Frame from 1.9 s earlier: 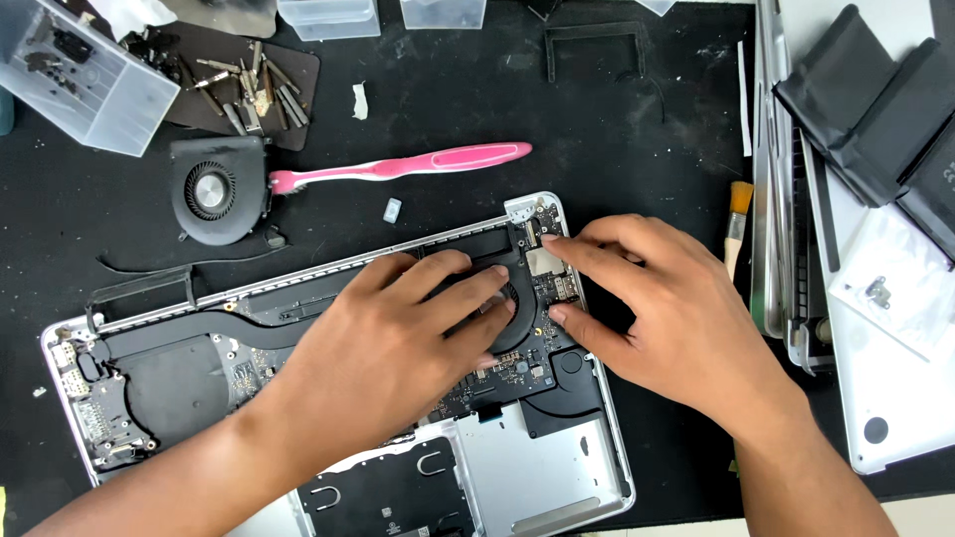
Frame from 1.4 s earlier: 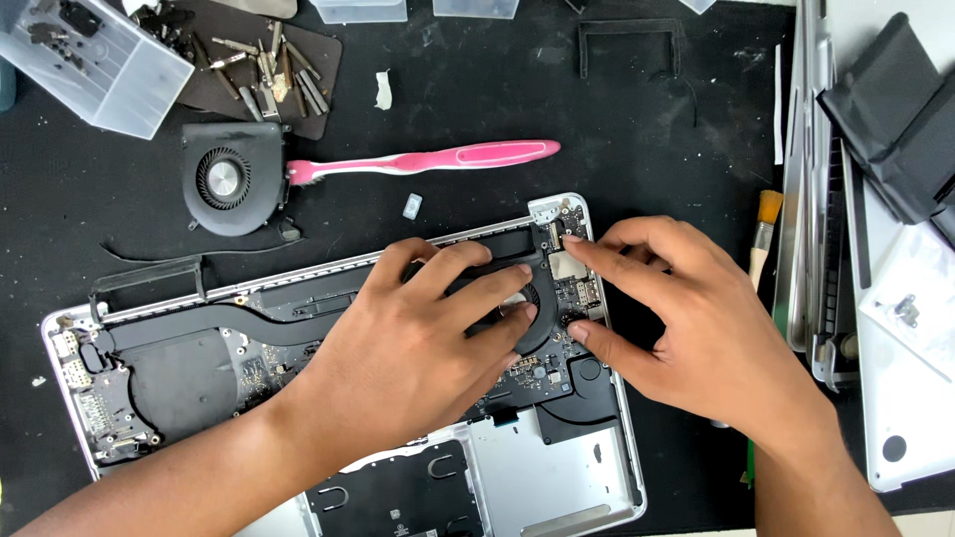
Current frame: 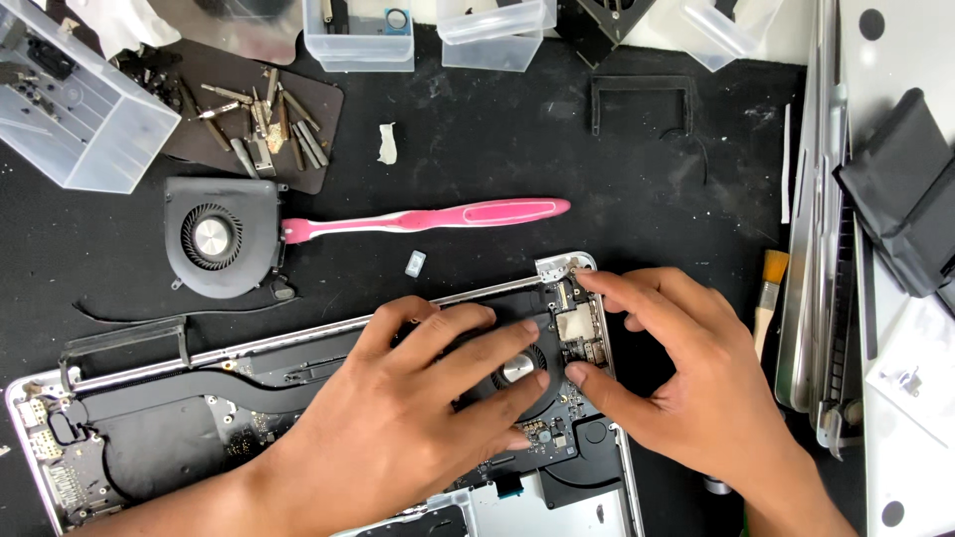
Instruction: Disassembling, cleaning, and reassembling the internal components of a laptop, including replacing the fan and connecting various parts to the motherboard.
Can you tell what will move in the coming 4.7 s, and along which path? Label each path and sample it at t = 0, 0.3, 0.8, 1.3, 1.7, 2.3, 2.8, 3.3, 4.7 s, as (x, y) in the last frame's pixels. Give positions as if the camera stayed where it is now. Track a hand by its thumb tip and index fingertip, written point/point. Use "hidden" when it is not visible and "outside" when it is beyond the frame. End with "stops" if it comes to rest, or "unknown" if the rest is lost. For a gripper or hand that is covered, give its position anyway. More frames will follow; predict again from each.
black laptop cooling fan: (519, 368) (527, 373) (535, 372) (536, 375) (516, 372) (516, 372) (516, 372) (516, 372) (516, 391)
left hand: (531, 432)/(534, 381) (518, 424)/(518, 353) (534, 404)/(519, 349) (494, 368)/(522, 341) (492, 324)/(493, 290) (500, 315)/(486, 284) (505, 327)/(494, 286) (515, 328)/(521, 281) (492, 376)/(579, 324)
right hand: (576, 361)/(578, 274) (580, 365)/(582, 273) (588, 348)/(583, 282) (578, 349)/(573, 287) (587, 323)/(588, 270) (561, 303)/(574, 250) (571, 316)/(570, 252) (573, 329)/(566, 251) (608, 334)/(594, 268)

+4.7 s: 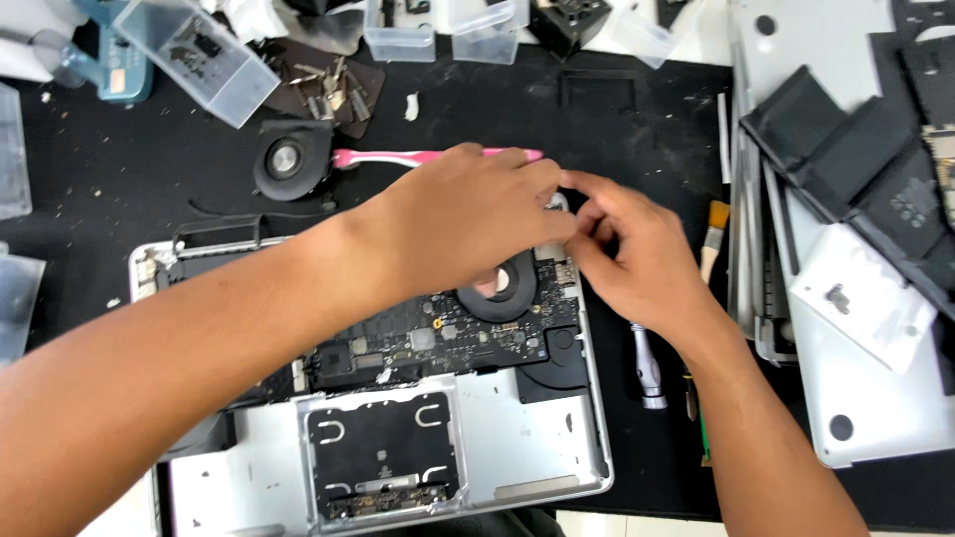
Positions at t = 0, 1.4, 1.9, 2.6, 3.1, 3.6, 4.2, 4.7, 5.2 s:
black laptop cooling fan: (498, 286) hidden (592, 221) stops
black flat ribbon cable: hidden (202, 384) (222, 382) (222, 382) (222, 382) (222, 382) (210, 390) (230, 390) (211, 392)
left hand: (481, 278)/(548, 227) (107, 424)/(98, 390) (150, 389)/(129, 332) (118, 346)/(93, 312) (98, 393)/(80, 346) (94, 387)/(91, 357) (83, 382)/(103, 364) (70, 377)/(86, 355) (115, 442)/(128, 411)
right hand: (573, 241)/(560, 184) (496, 204)/(495, 139) (204, 275)/(192, 235) (183, 286)/(162, 237) (138, 323)/(115, 317) (119, 327)/(112, 325) (145, 332)/(127, 318) (199, 381)/(205, 378) (186, 354)/(199, 337)

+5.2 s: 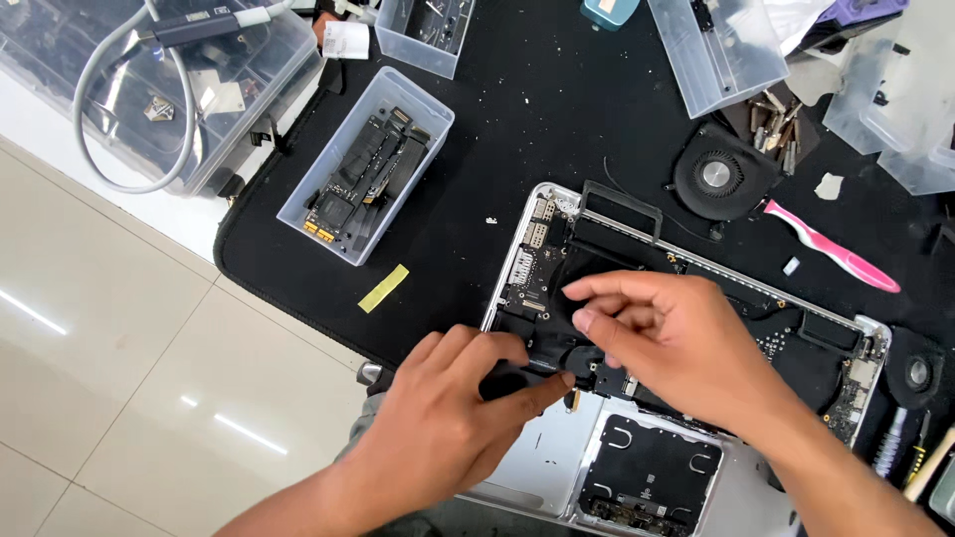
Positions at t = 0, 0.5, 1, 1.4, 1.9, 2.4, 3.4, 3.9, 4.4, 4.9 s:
black flat ribbon cable: (552, 358) (527, 373) (528, 369) (562, 356) (565, 336) stops
left hand: (529, 389)/(568, 373) (541, 392)/(547, 369) (547, 393)/(550, 368) (545, 345)/(537, 315) (563, 260)/(542, 205) (559, 250)/(546, 207) (550, 253)/(546, 207) (547, 248)/(546, 204) (548, 249)/(545, 203) (546, 258)/(563, 195)
right hand: (579, 323)/(561, 300) (597, 349)/(555, 310) (594, 328)/(552, 307) (586, 328)/(547, 300) (584, 251)/(581, 196) (589, 230)/(578, 208) (597, 238)/(593, 209) (604, 226)/(603, 212) (599, 226)/(594, 222) (609, 225)/(596, 211)

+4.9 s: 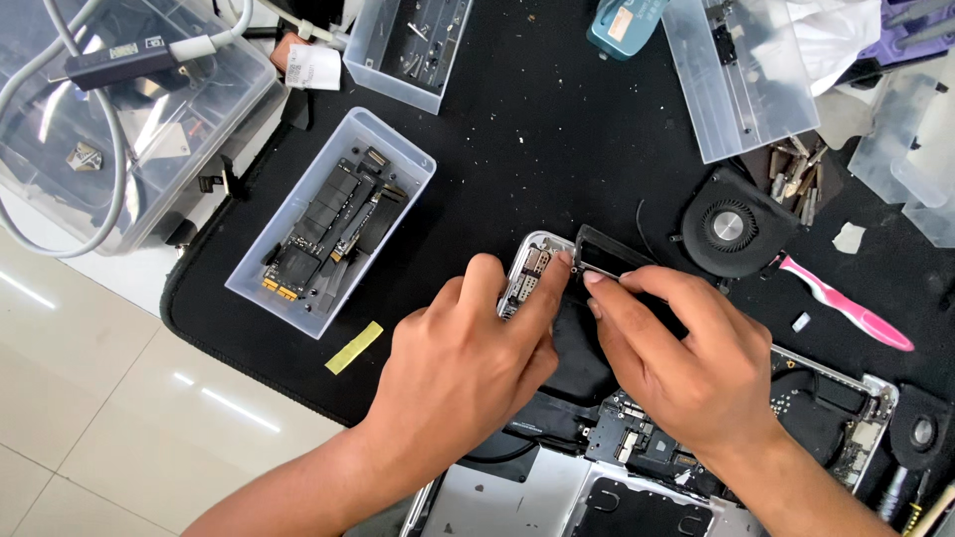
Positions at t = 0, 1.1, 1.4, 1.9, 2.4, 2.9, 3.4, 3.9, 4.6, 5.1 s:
left hand: (538, 321)/(559, 256) (545, 300)/(555, 270) (543, 299)/(553, 265) (537, 302)/(554, 265) (536, 299)/(549, 268) (537, 300)/(548, 265) (536, 292)/(540, 271) (515, 274)/(542, 271) (506, 288)/(549, 264) (506, 282)/(542, 265)

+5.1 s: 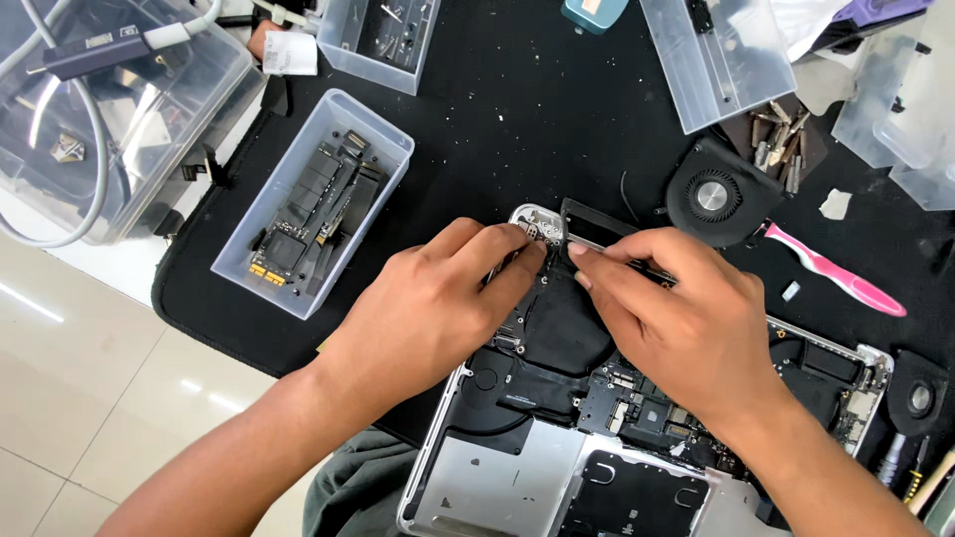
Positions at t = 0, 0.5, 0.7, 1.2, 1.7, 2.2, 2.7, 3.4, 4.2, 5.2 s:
left hand: (498, 263)/(533, 244) (523, 267)/(531, 248) (533, 275)/(535, 238) (531, 275)/(526, 260) (538, 311)/(540, 246) (547, 303)/(545, 240) (540, 301)/(547, 244) (550, 295)/(550, 240) (554, 278)/(566, 239) (552, 274)/(557, 232)
right hand: (584, 260)/(578, 257) (584, 267)/(582, 233) (586, 268)/(586, 237) (595, 276)/(592, 243) (599, 278)/(595, 248) (600, 276)/(593, 253) (605, 280)/(594, 290) (610, 279)/(586, 271) (626, 286)/(599, 280) (595, 272)/(581, 259)

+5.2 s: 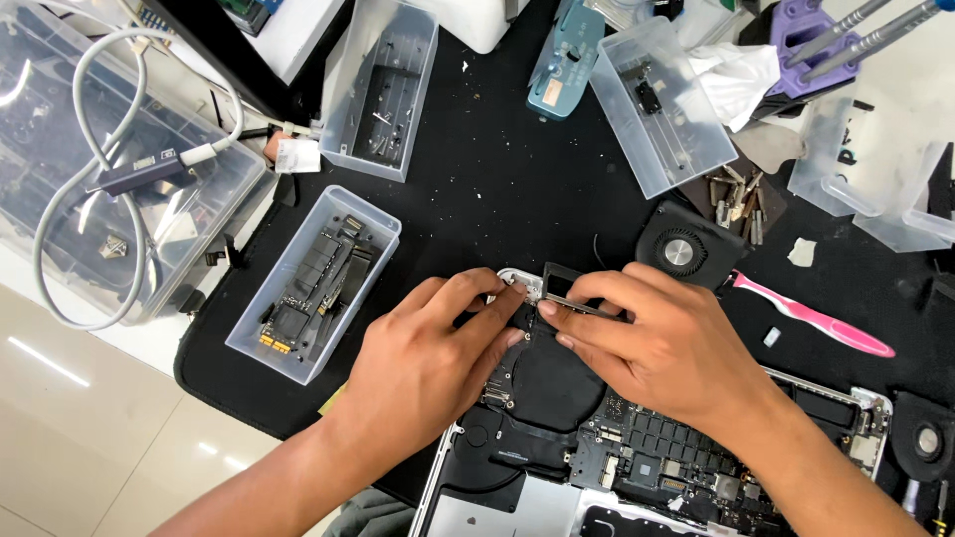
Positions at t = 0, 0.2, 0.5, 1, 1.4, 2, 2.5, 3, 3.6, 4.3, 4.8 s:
black rubber gasket frame: (564, 274) (561, 275) (558, 276) (545, 275) (544, 277) (548, 278) (554, 279) (555, 279) (584, 285) (573, 293) (573, 293)
left hand: (518, 329)/(521, 290) (517, 330)/(523, 293) (512, 330)/(526, 291) (533, 339)/(522, 300) (527, 332)/(520, 293) (529, 336)/(527, 293) (519, 333)/(539, 307) (513, 332)/(531, 314) (539, 360)/(533, 310) (431, 403)/(462, 373) (442, 414)/(474, 393)
right hand: (559, 326)/(546, 314) (550, 323)/(549, 315) (549, 324)/(545, 316) (535, 318)/(538, 312) (539, 313)/(541, 314) (544, 322)/(547, 315) (559, 337)/(549, 310) (563, 336)/(551, 311) (587, 349)/(580, 322) (509, 402)/(493, 384) (510, 399)/(494, 382)

